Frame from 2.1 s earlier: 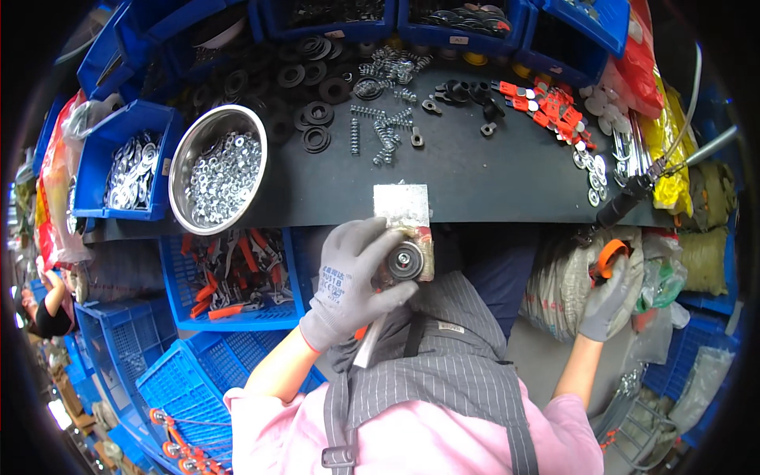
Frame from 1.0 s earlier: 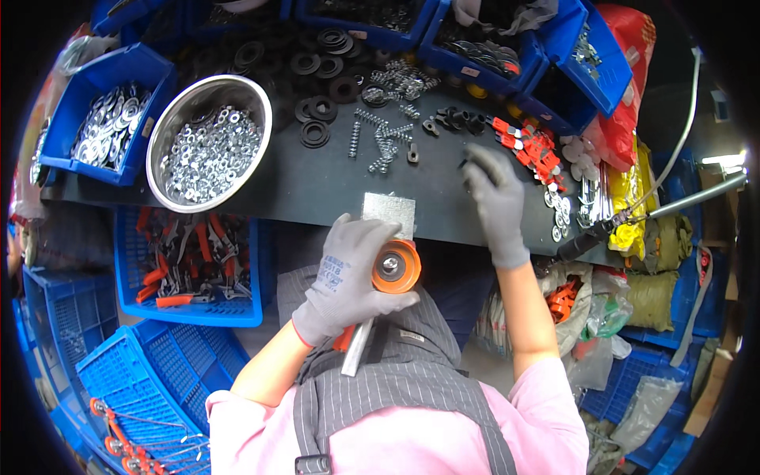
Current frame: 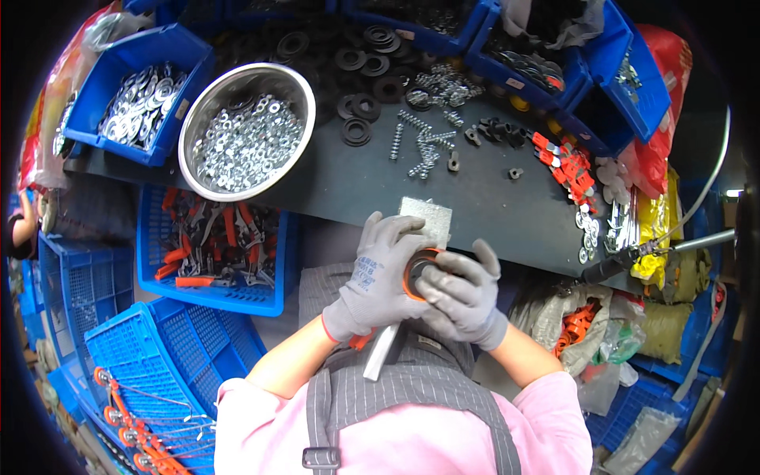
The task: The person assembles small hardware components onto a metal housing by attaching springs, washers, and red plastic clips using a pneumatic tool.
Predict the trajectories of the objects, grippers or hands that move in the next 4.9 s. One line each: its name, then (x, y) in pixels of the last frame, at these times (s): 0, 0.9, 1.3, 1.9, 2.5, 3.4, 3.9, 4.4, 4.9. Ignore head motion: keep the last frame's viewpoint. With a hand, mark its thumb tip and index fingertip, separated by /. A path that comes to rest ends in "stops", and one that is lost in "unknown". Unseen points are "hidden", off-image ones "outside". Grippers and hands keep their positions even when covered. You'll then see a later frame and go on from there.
black pneumatic driver: (612, 265) (578, 289) (589, 317) (570, 289) (544, 275) (538, 295) (538, 279) (526, 279) (591, 312)
right hand: (424, 307)/(423, 287) (584, 277)/(594, 266) (579, 336)/(606, 255) (549, 319)/(565, 230) (483, 292)/(514, 194) (468, 308)/(491, 247) (471, 294)/(491, 235) (456, 293)/(478, 235) (550, 325)/(589, 248)

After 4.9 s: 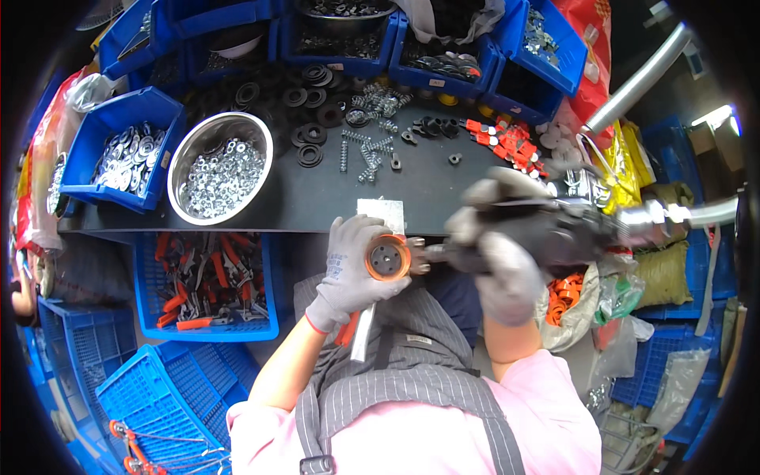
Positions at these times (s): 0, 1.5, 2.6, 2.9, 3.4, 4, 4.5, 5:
caulking gun with orange handle: (374, 289) (470, 275) (507, 280) (531, 279) hidden hidden hidden hidden
orange plastic ring: (387, 258) (358, 285) (370, 259) (202, 239) (138, 211) outside hidden hidden
black round cap with holes: (385, 259) (355, 283) hidden hidden hidden hidden hidden hidden
black pneumatic driver: (534, 237) (569, 213) stops
left hand: (404, 282)/(392, 237) (381, 305)/(357, 250) (362, 326)/(359, 184) (193, 359)/(250, 119) (91, 287)/(134, 139) (209, 292)/(200, 214) outside outside
right hand: (478, 244)/(491, 173) (398, 293)/(396, 285) (368, 285)/(348, 289) (389, 301)/(371, 280) (400, 312)/(375, 303) (423, 281)/(390, 259) (208, 417)/(159, 384) (275, 333)/(265, 333)

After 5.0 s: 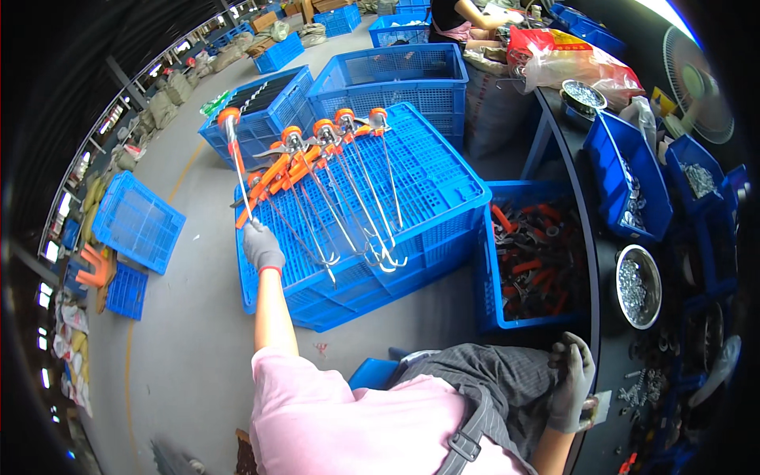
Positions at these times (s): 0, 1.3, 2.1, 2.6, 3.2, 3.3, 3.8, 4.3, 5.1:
caulking gun with orange handle: (233, 140) (396, 172) hidden hidden hidden hidden hidden hidden hidden
metal caulking gun frame with orange handle: hidden hidden (605, 326) (639, 356) (670, 382) (666, 402) (660, 390) (665, 396) (656, 409)
left hand: (258, 219)/(260, 227) (558, 302)/(552, 285) (631, 296)/(622, 309) (639, 376)/(643, 373) (648, 408)/(670, 387) (643, 420)/(666, 402) (649, 412)/(661, 386) (648, 404)/(671, 393) (658, 413)/(659, 411)
right hand: (574, 346)/(567, 336) (583, 446)/(591, 438) (566, 376)/(605, 359) (614, 416)/(613, 408) (647, 419)/(639, 412) (645, 427)/(638, 418) (627, 423)/(633, 424) (645, 413)/(638, 411) (642, 434)/(646, 433)

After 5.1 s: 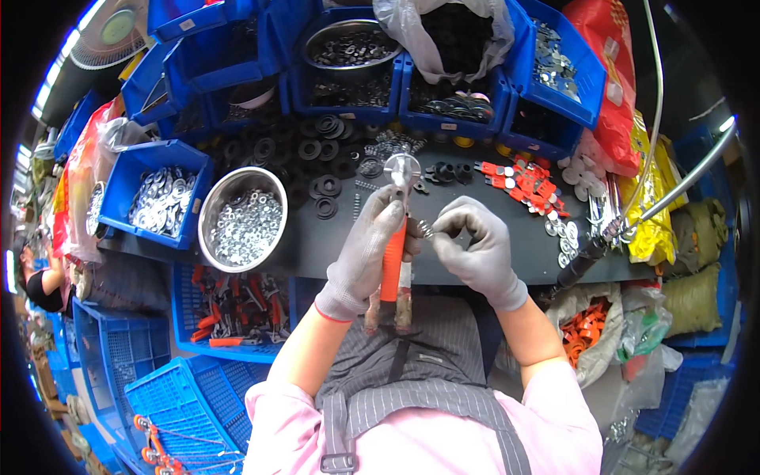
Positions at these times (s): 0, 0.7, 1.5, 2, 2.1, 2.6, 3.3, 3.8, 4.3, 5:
metal caulking gun frame with orange handle: (400, 208) (427, 195) (437, 185) (427, 191) (426, 180) (404, 178) (465, 206) (515, 253) (516, 253) (400, 206)
short steel spring: (425, 229) (431, 210) hidden hidden hidden hidden hidden hidden hidden hidden
red plastic clip: hidden hidden (460, 219) (445, 221) (441, 200) (411, 153) (451, 208) (493, 259) (501, 254) (411, 197)
hooked steel rod: hidden hidden hidden hidden hidden hidden hidden hidden (586, 302) (486, 253)
left hand: (405, 210)/(410, 191) (424, 210)/(426, 194) (433, 202)/(430, 186) (435, 211)/(423, 188) (438, 197)/(429, 171) (417, 173)/(420, 143) (459, 236)/(464, 215) (507, 288)/(496, 242) (520, 284)/(513, 238) (420, 226)/(413, 183)
right hand: (433, 237)/(433, 232) (477, 198)/(474, 185) (477, 255)/(470, 226) (451, 255)/(445, 227) (444, 240)/(440, 210) (472, 189)/(456, 168) (488, 193)/(479, 186) (624, 247)/(626, 240) (589, 345)/(577, 350) (553, 347)/(544, 322)

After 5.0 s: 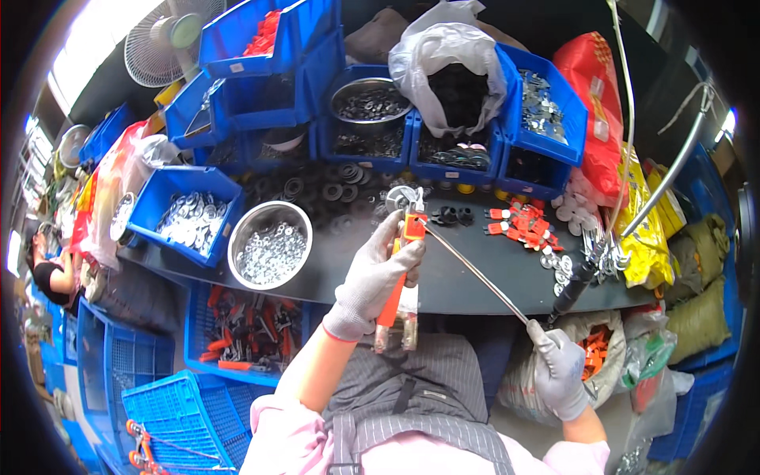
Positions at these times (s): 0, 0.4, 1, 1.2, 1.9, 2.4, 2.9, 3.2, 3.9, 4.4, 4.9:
metal caulking gun frame with orange handle: (406, 232) (390, 223) (391, 231) (397, 255) (395, 354) (387, 346) stops
steel coil spring: hidden hidden (398, 222) (404, 251) hidden hidden hidden hidden hidden hidden hidden
red plastic clip: (414, 226) (409, 234) (411, 257) (413, 289) hidden hidden hidden hidden hidden hidden hidden
hooked steel rod: (477, 273) (463, 283) (457, 301) (462, 333) hidden hidden hidden hidden hidden hidden hidden
black rubber washer: (345, 241) (345, 241) (345, 241) (345, 241) (345, 241) (345, 241) (345, 241) (345, 241) (344, 253) (398, 329) (392, 329)
orange plastic ring: hidden hidden hidden hidden hidden hidden hidden hidden hidden (513, 334) (395, 330)
left hand: (421, 246)/(417, 216) (404, 255)/(387, 215) (397, 273)/(385, 229) (396, 304)/(385, 248) (398, 382)/(411, 363) (353, 322)/(360, 319) (375, 290)/(379, 274) (386, 336)/(394, 321) (355, 261)/(345, 251) (402, 349)/(397, 312) (408, 356)/(391, 305)
right hand: (543, 354)/(530, 327) (505, 342)/(497, 312) (482, 343)/(471, 315) (479, 359)/(462, 335) (389, 363)/(390, 353) (580, 341)/(586, 338) (573, 361)/(578, 361) (565, 371)/(569, 366) (574, 364)/(579, 365) (525, 327)/(522, 314) (399, 320)/(400, 308)

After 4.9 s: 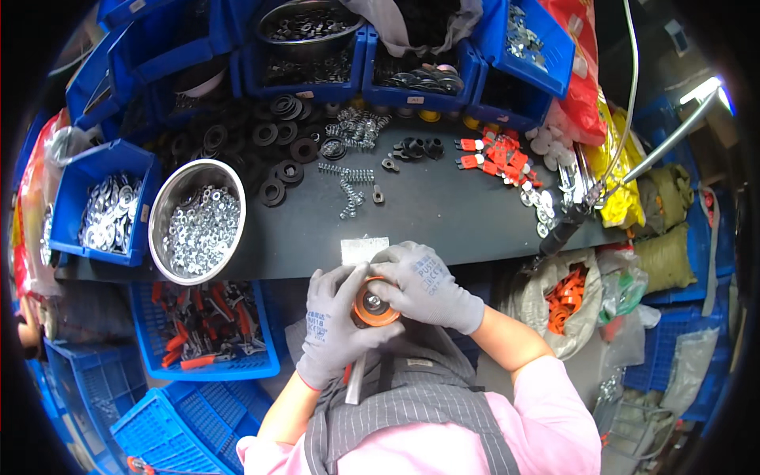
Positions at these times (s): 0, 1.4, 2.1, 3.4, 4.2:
black pneumatic driver: (565, 228) (565, 228) (565, 228) (467, 297) (413, 304)
left hand: (398, 332)/(366, 272) (397, 321)/(379, 272) (394, 316)/(384, 269) (399, 321)/(380, 271) (396, 318)/(379, 275)
right hand: (379, 289)/(376, 272) (389, 312)/(378, 297) (392, 325)/(381, 303) (466, 311)/(469, 213) (383, 328)/(388, 253)

